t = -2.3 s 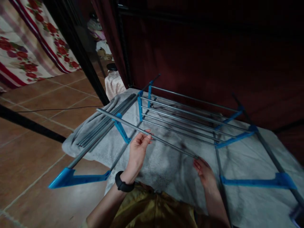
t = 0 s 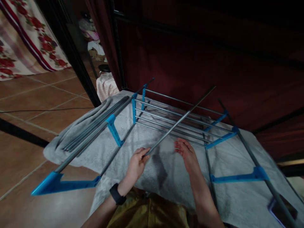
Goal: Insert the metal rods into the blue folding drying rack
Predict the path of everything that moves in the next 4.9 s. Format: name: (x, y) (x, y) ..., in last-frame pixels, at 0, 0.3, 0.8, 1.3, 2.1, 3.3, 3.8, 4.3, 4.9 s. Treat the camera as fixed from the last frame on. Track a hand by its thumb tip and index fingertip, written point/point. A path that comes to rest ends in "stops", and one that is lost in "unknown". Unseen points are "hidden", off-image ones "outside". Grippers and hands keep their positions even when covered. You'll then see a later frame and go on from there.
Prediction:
gray metal rod: (179, 122) (159, 148) (155, 153) (171, 154) (173, 155) (170, 153) (168, 149) (162, 141) (158, 135)
left hand: (149, 155)/(152, 150) (145, 156)/(149, 152) (142, 157)/(145, 153) (135, 157)/(139, 154) (128, 153)/(126, 151) (138, 147)/(137, 146) (149, 141)/(147, 140) (154, 135)/(154, 133) (152, 129)/(155, 130)
right hand: (181, 142)/(178, 140) (188, 138)/(187, 135) (200, 143)/(200, 143) (207, 152)/(208, 155) (204, 155)/(205, 156) (201, 157)/(204, 159) (199, 160)/(201, 161) (195, 161)/(198, 159) (190, 160)/(192, 156)

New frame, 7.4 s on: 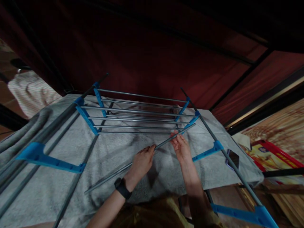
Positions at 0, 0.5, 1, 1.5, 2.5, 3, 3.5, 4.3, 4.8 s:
gray metal rod: (143, 156) (137, 157) (130, 161) (133, 162) (153, 152) (149, 153) (146, 153) (130, 149) (126, 150)
left hand: (152, 153)/(156, 147) (132, 162)/(133, 160) (127, 164)/(129, 162) (128, 165)/(131, 163) (118, 158)/(122, 156) (107, 159)/(107, 160) (102, 152)/(102, 154) (121, 148)/(119, 149) (119, 148)/(115, 154)
right hand: (177, 135)/(176, 133) (174, 138)/(175, 141) (169, 145)/(170, 144) (169, 146)/(171, 147) unknown

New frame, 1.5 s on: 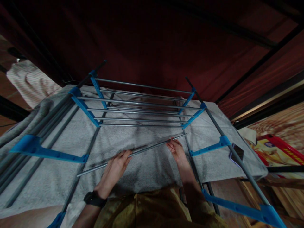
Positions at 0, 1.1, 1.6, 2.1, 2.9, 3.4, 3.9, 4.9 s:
gray metal rod: (134, 154) (154, 145) (151, 145) (147, 146) (131, 142) (127, 143) stops
left hand: (129, 157)/(132, 155) (119, 150)/(123, 148) (108, 151)/(108, 152) (103, 144)/(103, 146) (121, 141)/(120, 142) (120, 140)/(117, 146) (122, 142)/(119, 144) (126, 141)/(122, 145)

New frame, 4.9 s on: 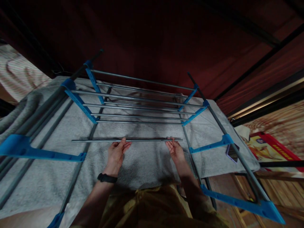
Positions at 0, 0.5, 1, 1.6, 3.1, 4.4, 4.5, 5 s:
gray metal rod: (128, 140) (132, 141) (146, 141) (149, 140) (121, 126) (165, 89) (169, 96) (144, 140)
left hand: (126, 139)/(122, 143) (128, 139)/(124, 143) (122, 139)/(120, 146) (115, 138)/(117, 139) (142, 135)/(142, 133) (141, 140)/(145, 129) (141, 140)/(146, 130) (137, 146)/(142, 139)
right hand: (172, 140)/(173, 140) (165, 141)/(167, 141) (168, 142)/(171, 140) (170, 142)/(172, 142) (159, 138)/(159, 138) (157, 139)/(155, 138) (159, 137)/(158, 135) (173, 128)/(172, 126)

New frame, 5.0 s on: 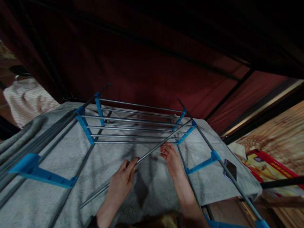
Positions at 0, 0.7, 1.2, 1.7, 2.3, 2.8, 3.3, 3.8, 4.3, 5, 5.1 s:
gray metal rod: (140, 160) (136, 166) (147, 161) (157, 158) (148, 161) (140, 165) (151, 141) (143, 119) (103, 138) (92, 160) (91, 163)
left hand: (132, 167)/(138, 159) (125, 172)/(126, 169) (119, 177)/(119, 176) (117, 178)/(117, 175) (113, 180)/(112, 178) (97, 191)/(95, 189) (114, 189)/(115, 187) (119, 173)/(120, 167) (123, 154)/(120, 146) (128, 158)/(124, 157) (129, 159)/(125, 158)
right hand: (166, 146)/(166, 145) (170, 145)/(169, 144) (174, 146)/(176, 149) (178, 148)/(178, 150) (172, 149)/(174, 150) (157, 155)/(156, 153) (132, 161)/(130, 156) (141, 156)/(141, 148) (147, 168)/(146, 162) (170, 160)/(175, 156) (174, 160)/(177, 158)

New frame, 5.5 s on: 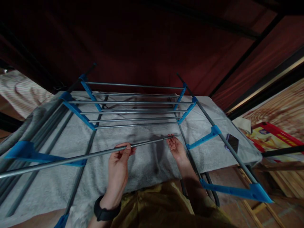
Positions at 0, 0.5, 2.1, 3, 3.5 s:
gray metal rod: (93, 155) (123, 155) (142, 162) (122, 166) (125, 164)
left hand: (131, 146)/(129, 146) (119, 155)/(117, 156) (80, 172)/(74, 175) (86, 173)/(81, 182) (95, 169)/(92, 174)

